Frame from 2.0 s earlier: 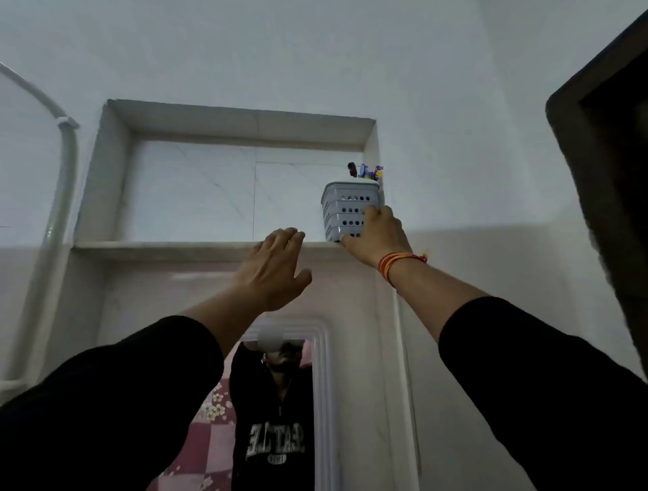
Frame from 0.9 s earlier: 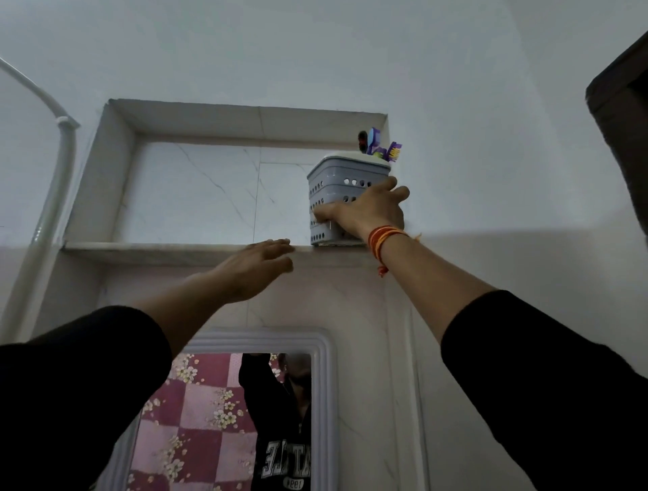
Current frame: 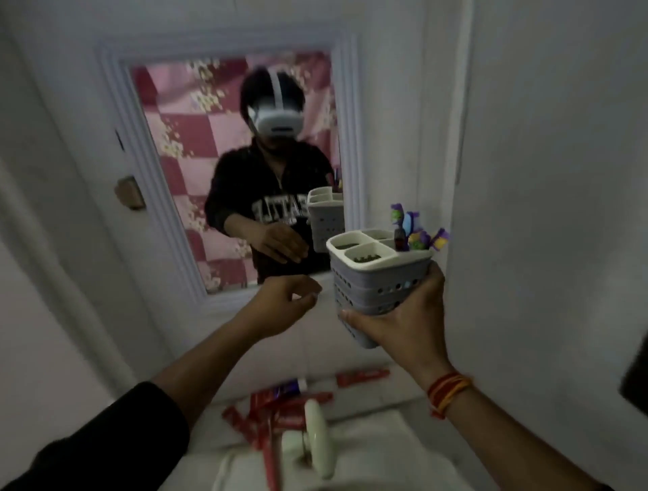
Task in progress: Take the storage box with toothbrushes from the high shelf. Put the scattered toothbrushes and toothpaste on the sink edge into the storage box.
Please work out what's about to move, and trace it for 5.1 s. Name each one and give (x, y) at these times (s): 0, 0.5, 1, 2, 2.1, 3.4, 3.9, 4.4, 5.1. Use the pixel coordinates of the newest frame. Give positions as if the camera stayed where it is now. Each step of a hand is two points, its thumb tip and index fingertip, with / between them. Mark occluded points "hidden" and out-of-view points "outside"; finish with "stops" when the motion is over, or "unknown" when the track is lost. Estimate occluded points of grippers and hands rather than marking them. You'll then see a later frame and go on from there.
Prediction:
gray toothbrush storage box: (380, 283) (382, 430) (378, 432) stops
small red toothpaste tube: (362, 377) (362, 377) (364, 372) (383, 408) (382, 407) hidden hidden hidden hidden
slim red toothpaste tube: (307, 401) (307, 401) (307, 401) (307, 401) (318, 401) (378, 403) (379, 408) hidden hidden
red Closeup toothpaste tube: (290, 420) (290, 420) (290, 420) (290, 420) (290, 420) (290, 420) (290, 420) (291, 428) (347, 391)
left hand: (312, 295)/(320, 290) (343, 384)/(343, 377) (361, 381)/(359, 373) (334, 392)/(333, 386) (326, 401)/(322, 391) (380, 389)/(374, 383) (351, 382)/(353, 379) (301, 433)/(290, 423) (335, 400)/(358, 380)
right hand: (341, 318)/(406, 257) (347, 481)/(404, 424) (342, 478)/(396, 444) (350, 481)/(388, 441) (350, 483)/(387, 443) (355, 482)/(389, 439) (354, 479)/(386, 442) (347, 482)/(382, 446) (345, 483)/(380, 447)

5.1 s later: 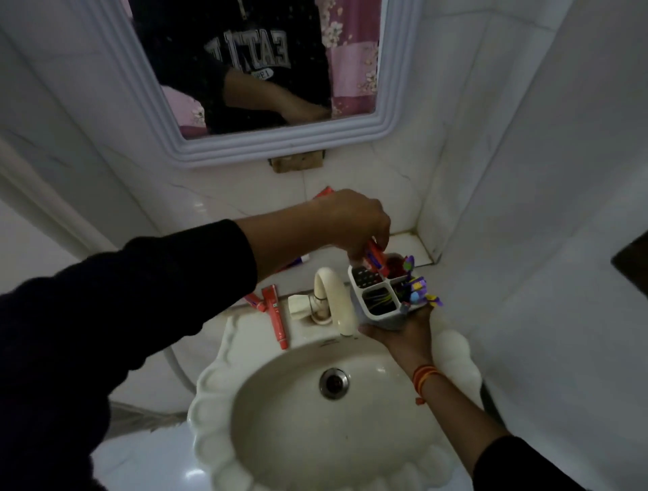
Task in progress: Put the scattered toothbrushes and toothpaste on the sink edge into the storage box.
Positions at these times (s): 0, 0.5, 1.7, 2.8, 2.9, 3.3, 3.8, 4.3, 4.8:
red Closeup toothpaste tube: (371, 252) (402, 278) hidden hidden hidden hidden hidden hidden hidden
long red toothpaste tube: (275, 316) (275, 316) (290, 279) (375, 299) stops
red and blue toothpaste tube with white cap: (291, 264) (291, 264) (291, 264) (298, 258) (294, 258) (291, 263) (332, 244) (371, 268) (362, 268)
left hand: (355, 261)/(378, 241) (401, 274)/(391, 274) (290, 250)/(289, 245) (305, 259)/(294, 259) (293, 267)/(287, 261) (281, 271)/(281, 258) (332, 247)/(335, 233) (371, 256)/(380, 250) (270, 278)/(263, 277)

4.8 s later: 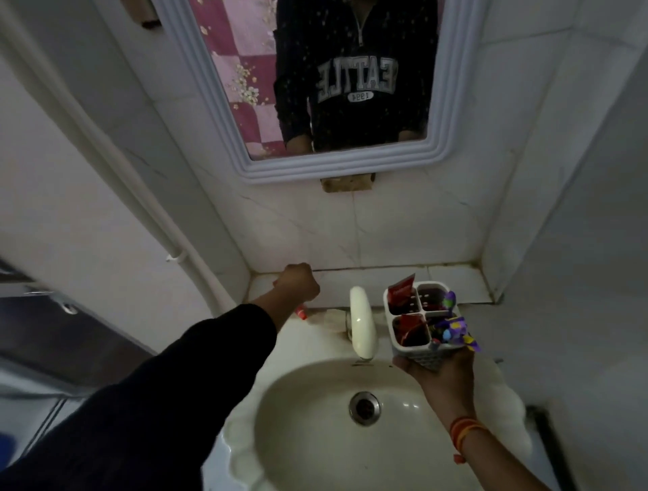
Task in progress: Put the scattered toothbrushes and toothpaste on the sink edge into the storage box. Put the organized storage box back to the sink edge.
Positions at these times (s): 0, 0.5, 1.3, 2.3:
short red toothpaste tube: (299, 309) (294, 302) (410, 273) (401, 302)
left hand: (309, 288)/(305, 286) (308, 299)/(298, 294) (424, 282)/(409, 276) (433, 258)/(399, 282)

